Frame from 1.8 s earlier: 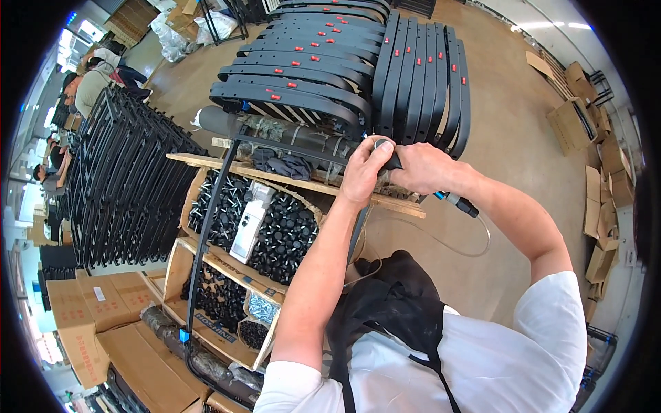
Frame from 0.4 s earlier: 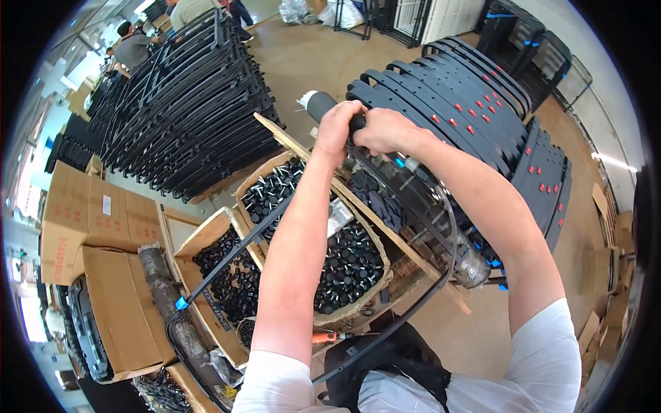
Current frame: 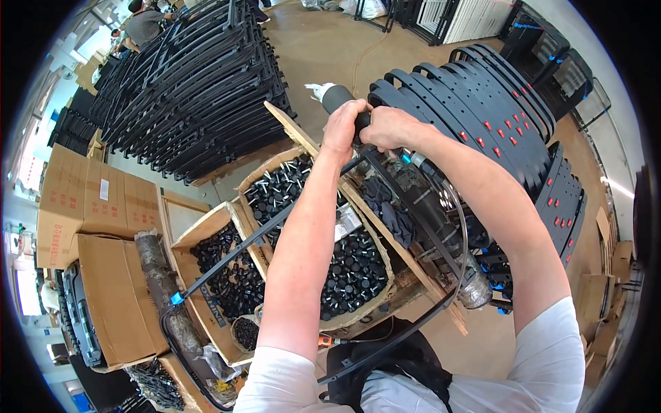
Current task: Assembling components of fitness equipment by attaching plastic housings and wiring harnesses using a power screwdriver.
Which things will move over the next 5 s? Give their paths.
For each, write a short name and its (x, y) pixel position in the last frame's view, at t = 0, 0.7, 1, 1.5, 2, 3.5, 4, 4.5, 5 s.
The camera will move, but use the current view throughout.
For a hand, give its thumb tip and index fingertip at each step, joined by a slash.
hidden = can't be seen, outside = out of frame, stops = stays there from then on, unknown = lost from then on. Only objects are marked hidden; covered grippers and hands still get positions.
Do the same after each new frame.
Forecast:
pneumatic power screwdriver: (368, 125) (376, 126) (357, 123) (226, 232) (224, 230) (334, 396) (345, 403) (346, 398) (354, 396)
left hand: (361, 105)/(370, 110) (368, 106)/(376, 110) (351, 101)/(359, 105) (206, 216)/(215, 214) (203, 219)/(212, 216) (321, 397)/(332, 387) (337, 407)/(345, 397) (338, 401)/(346, 393) (350, 402)/(355, 393)
right hand: (373, 141)/(381, 147) (378, 146)/(384, 149) (365, 142)/(369, 142) (228, 245)/(244, 239) (228, 245)/(246, 242) (335, 404)/(359, 400) (347, 409)/(367, 404) (349, 404)/(362, 392) (357, 403)/(360, 384)

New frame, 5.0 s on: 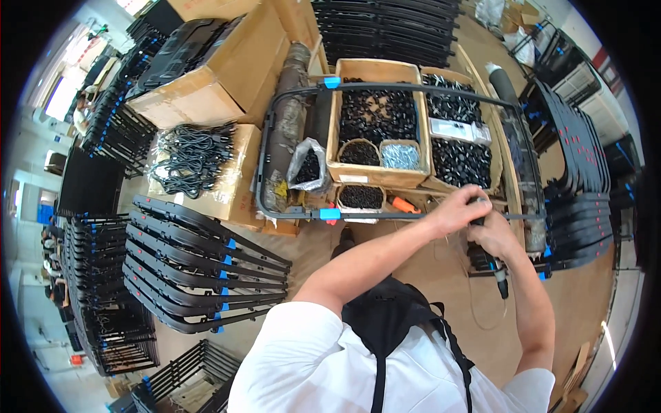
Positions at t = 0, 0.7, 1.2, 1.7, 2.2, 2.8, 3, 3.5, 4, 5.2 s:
pneumatic power screwdriver: (479, 219) (354, 153) (332, 132) (332, 131) (332, 130) (332, 129) (331, 130) (331, 133) (343, 131) (345, 125)
left hand: (490, 207)/(489, 207) (357, 133)/(358, 149) (332, 116)/(327, 130) (333, 116)/(325, 128) (334, 115)/(327, 128) (335, 114)/(322, 125) (334, 116)/(321, 127) (335, 120)/(322, 129) (345, 120)/(330, 127) (348, 115)/(331, 119)
right hand: (474, 233)/(476, 221) (366, 175)/(366, 146) (337, 147)/(342, 128) (335, 147)/(342, 126) (337, 143)/(341, 118) (336, 142)/(336, 124) (334, 142)/(334, 124) (336, 147)/(336, 128) (348, 144)/(352, 126) (350, 140)/(351, 119)

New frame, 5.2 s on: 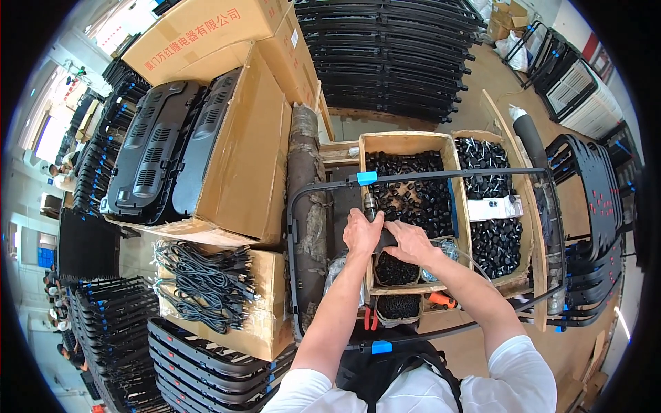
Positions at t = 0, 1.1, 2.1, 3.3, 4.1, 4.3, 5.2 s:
pneumatic power screwdriver: (379, 229) (382, 276) (371, 375) (370, 370) (383, 371) stops
left hand: (381, 214)/(360, 218) (383, 262)/(365, 263) (372, 360)/(366, 360) (372, 355)/(364, 354) (385, 358)/(378, 358) stops
right hand: (388, 250)/(387, 224) (394, 302)/(391, 275) (378, 384)/(382, 366) (377, 382)/(377, 368) (389, 381)/(394, 363) (389, 380)/(395, 358) (390, 382)/(390, 366)

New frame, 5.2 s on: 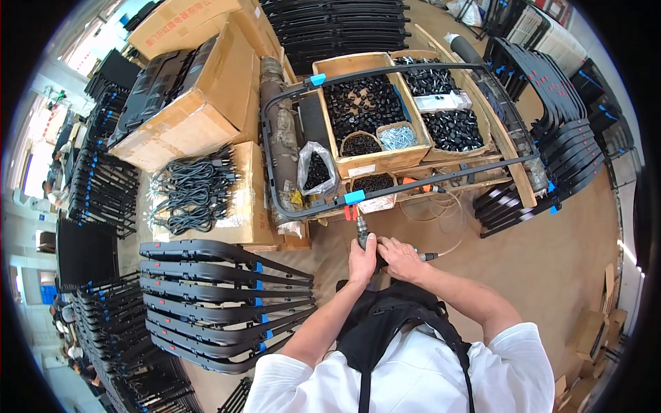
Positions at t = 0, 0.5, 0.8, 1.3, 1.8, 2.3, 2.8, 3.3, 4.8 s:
pneumatic power screwdriver: (372, 250) (413, 257) (477, 195) (485, 175) stops
black threaded knob: hidden hidden hidden (435, 141) (460, 61) (471, 65) stops
black threaded knob: hidden hidden hidden hidden (443, 129) (498, 140) (534, 157) (533, 161) (533, 164)
left hand: (371, 235)/(366, 242) (401, 253)/(391, 256) (437, 142)/(436, 138) (440, 143)/(438, 135) (464, 64)/(462, 60) (471, 67)/(472, 63) stops
right hand: (384, 269)/(378, 246) (422, 274)/(420, 254) (473, 209)/(481, 200) (497, 202)/(497, 203) (445, 137)/(445, 137) (499, 143)/(496, 140) (535, 163)/(535, 157) (535, 166)/(534, 159) (530, 163)/(539, 167)

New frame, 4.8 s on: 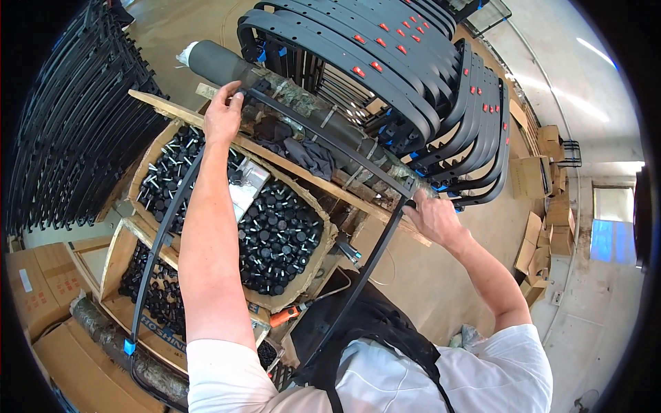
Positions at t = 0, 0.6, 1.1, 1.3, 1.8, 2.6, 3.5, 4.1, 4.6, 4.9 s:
black threaded knob: (238, 98) (244, 99) (248, 97) (258, 93) hidden hidden hidden hidden hidden hidden
black threaded knob: hidden hidden hidden hidden hidden hidden hidden (161, 172) (158, 205) (200, 260)
black threaded knob: hidden hidden hidden hidden hidden hidden hidden (160, 180) (161, 216) (203, 270)
left hand: (244, 95)/(242, 86) (247, 96)/(245, 90) (261, 94)/(238, 77) (226, 102)/(205, 91) (244, 98)/(245, 77) (192, 246)/(192, 240) (162, 174)/(161, 166) (166, 176)/(166, 178) (149, 208)/(158, 200) (190, 263)/(197, 255)
right hand: (407, 211)/(421, 200) (422, 214)/(424, 209) (405, 213)/(416, 206) (403, 208)/(419, 207) (404, 204)/(420, 206) (268, 86)/(272, 84) (245, 101)/(267, 86) (248, 107)/(265, 86) (254, 93)/(264, 86) (246, 92)/(263, 91)

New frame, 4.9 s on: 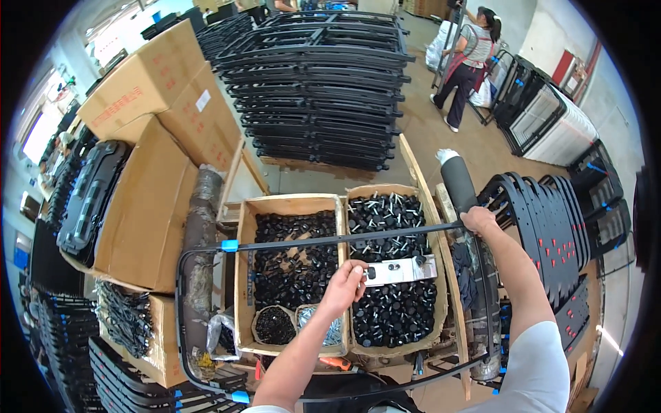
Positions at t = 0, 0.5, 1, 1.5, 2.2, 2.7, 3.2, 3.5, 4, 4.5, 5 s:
black U-shaped metal frame with blue clips: (346, 239) (346, 239) (346, 239) (346, 239) (346, 239) (346, 239) (346, 239) (346, 239) (346, 239) (355, 226) (352, 223)
black threaded knob: (368, 273) (368, 285) (351, 225) (347, 220) (341, 206) (348, 210) (348, 215) (347, 212) (348, 223) (362, 215) hidden
black threaded knob: (360, 279) (357, 294) (323, 335) (298, 362) (351, 392) (359, 390) (367, 398) (379, 395) (382, 396) (378, 397) hidden
left hand: (361, 267)/(368, 268) (353, 285)/(361, 283) (325, 340)/(329, 327) (299, 368)/(305, 354) (349, 399)/(350, 387) (360, 406)/(373, 398) (362, 401)/(372, 395) (372, 402)/(380, 392) (374, 402)/(380, 399) (372, 404)/(380, 393) (375, 400)/(372, 387)
right hand: (468, 215)/(473, 223) (369, 290)/(366, 280) (358, 232)/(350, 220) (342, 226)/(354, 215) (342, 207)/(344, 199) (349, 222)/(350, 216) (345, 221)/(357, 212) (336, 215)/(358, 208) (361, 226)/(363, 219) (363, 214)/(364, 209) (371, 219)/(375, 216)

